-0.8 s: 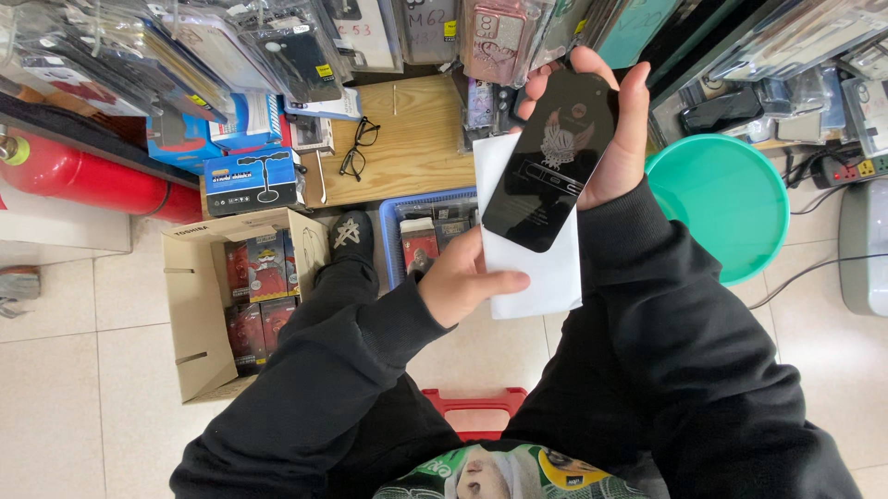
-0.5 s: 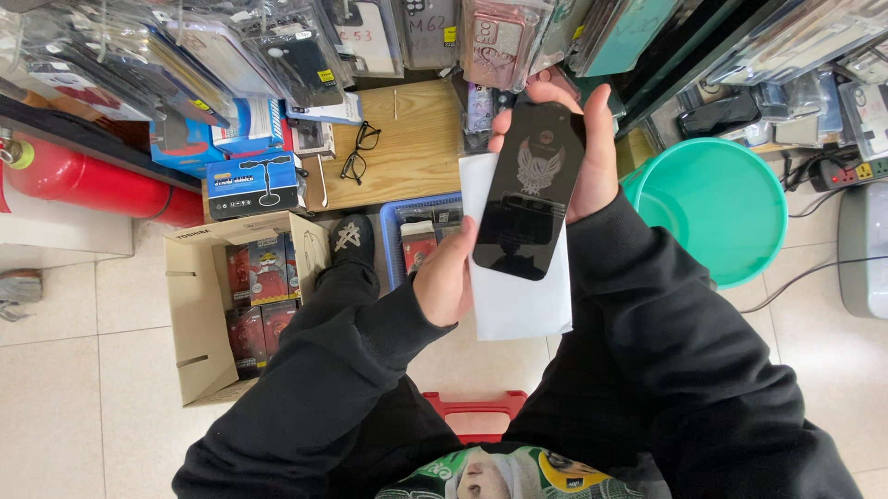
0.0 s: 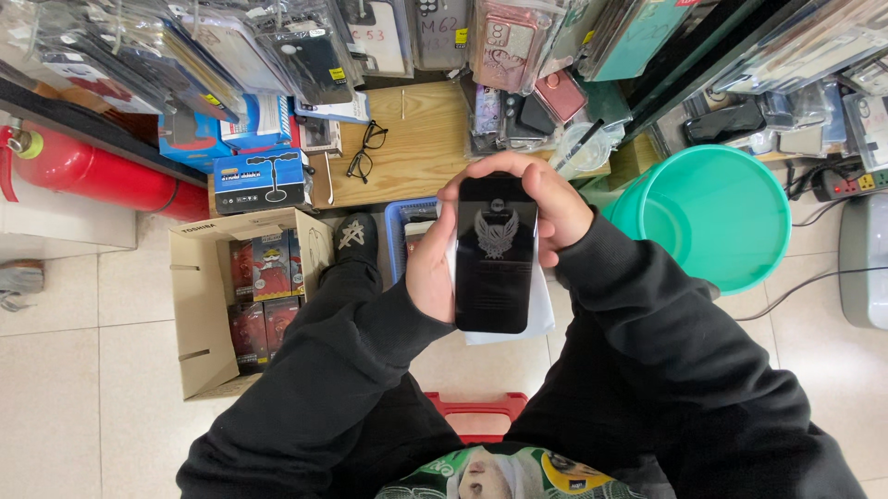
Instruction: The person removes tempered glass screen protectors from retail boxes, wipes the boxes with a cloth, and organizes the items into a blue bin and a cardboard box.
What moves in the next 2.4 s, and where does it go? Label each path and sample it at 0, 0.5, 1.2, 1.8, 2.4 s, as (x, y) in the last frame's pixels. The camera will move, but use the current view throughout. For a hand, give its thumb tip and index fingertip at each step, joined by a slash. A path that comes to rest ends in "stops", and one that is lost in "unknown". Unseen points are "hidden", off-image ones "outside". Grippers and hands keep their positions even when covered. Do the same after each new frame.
black glass screen protector with eagle print: (495, 254) (490, 260) (458, 252) (455, 259) (412, 226)
white paper sleeve: (538, 302) (531, 299) (426, 170) (421, 173) (389, 137)
left hand: (461, 209)/(511, 196) (454, 210)/(514, 206) (407, 190)/(496, 205) (409, 198)/(453, 182) (351, 171)/(433, 176)
right hand: (531, 161)/(476, 168) (504, 160)/(470, 175) (516, 242)/(493, 156) (493, 276)/(452, 198) (460, 378)/(405, 322)

